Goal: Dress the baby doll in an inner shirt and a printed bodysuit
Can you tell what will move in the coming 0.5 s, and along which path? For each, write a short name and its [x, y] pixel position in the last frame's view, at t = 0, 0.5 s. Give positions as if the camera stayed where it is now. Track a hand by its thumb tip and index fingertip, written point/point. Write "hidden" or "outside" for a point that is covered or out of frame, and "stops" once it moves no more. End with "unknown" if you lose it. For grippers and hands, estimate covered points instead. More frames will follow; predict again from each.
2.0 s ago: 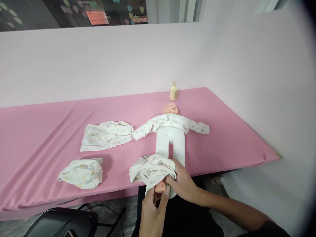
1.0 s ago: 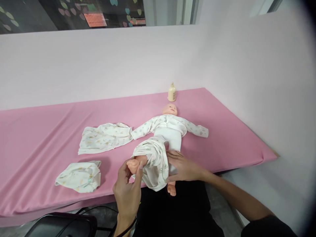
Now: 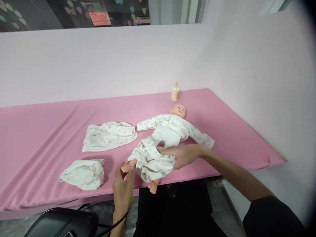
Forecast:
white green-printed baby pants: [152, 160] [148, 151]
left hand: [133, 165]/[125, 161] [155, 156]/[150, 153]
right hand: [172, 167]/[160, 158] [148, 138]/[148, 140]

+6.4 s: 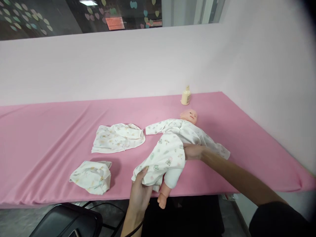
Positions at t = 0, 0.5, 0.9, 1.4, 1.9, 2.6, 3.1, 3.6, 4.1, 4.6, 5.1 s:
white green-printed baby pants: [163, 159] [163, 163] [162, 161] [153, 163] [153, 167] [154, 174] [152, 192] [156, 194] [158, 188] [162, 186] [161, 184]
left hand: [148, 166]/[151, 158] [165, 173]/[162, 158] [163, 166]/[165, 159] [155, 163]/[155, 161] [157, 173]/[158, 173] [160, 185]/[153, 172] [153, 196]/[146, 180] [161, 201]/[152, 186] [164, 201]/[155, 187] [173, 197]/[163, 182] [178, 196]/[171, 187]

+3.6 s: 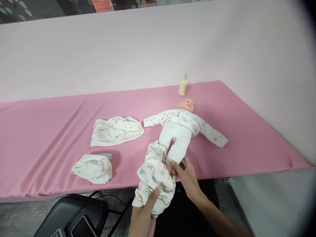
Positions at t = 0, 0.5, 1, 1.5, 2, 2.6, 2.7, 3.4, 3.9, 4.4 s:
white green-printed baby pants: [156, 180] [157, 175] [161, 173] [160, 171] [161, 171] [162, 163] [162, 163] [165, 162] [169, 153] [170, 154]
left hand: [161, 186]/[152, 173] [163, 186]/[154, 174] [172, 182]/[163, 170] [177, 181]/[170, 174] [180, 185]/[172, 173] [169, 186]/[164, 178] [170, 187]/[163, 176] [170, 184]/[166, 173] [171, 183]/[170, 176] [167, 182]/[168, 175]
right hand: [173, 161]/[174, 156] [173, 162]/[176, 158] [173, 172]/[176, 161] [173, 202]/[168, 175] [173, 184]/[171, 184] [177, 175]/[179, 174] [178, 176]/[179, 173] [186, 157]/[189, 165] [188, 129]/[190, 132] [166, 128]/[170, 129]

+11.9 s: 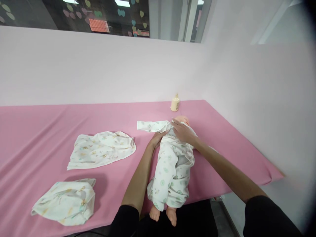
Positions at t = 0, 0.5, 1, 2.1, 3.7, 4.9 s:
baby doll in white shirt: [176, 140] [176, 140] [176, 140] [176, 140] [179, 138] [186, 136]
white green-printed baby pants: [171, 172] [171, 172] [171, 173] [171, 170] [173, 167] [179, 169]
left hand: [169, 131]/[170, 128] [166, 135]/[167, 131] [164, 137]/[164, 133] [165, 136]/[165, 133] [164, 137]/[162, 137] [193, 145]/[191, 145]
right hand: [175, 128]/[170, 123] [170, 137]/[171, 137] [165, 137]/[168, 139] [190, 142]/[191, 144] [194, 143]/[192, 144] [196, 143]/[194, 144]

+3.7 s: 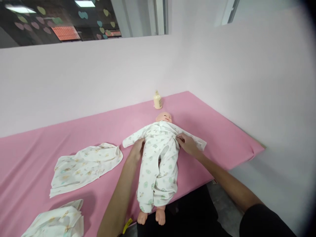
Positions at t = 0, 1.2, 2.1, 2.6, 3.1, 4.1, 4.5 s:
left hand: [147, 139]/[145, 140] [176, 141]/[174, 142] [171, 144]/[172, 144] [176, 150]/[175, 151] [176, 151]/[173, 148] [177, 144]/[175, 138] [177, 161]/[176, 152]
right hand: [178, 138]/[177, 140] [180, 138]/[178, 139] [177, 137]/[176, 136] [179, 137]/[179, 136] [180, 135]/[179, 135] [179, 132]/[178, 130] [181, 139]/[182, 136]

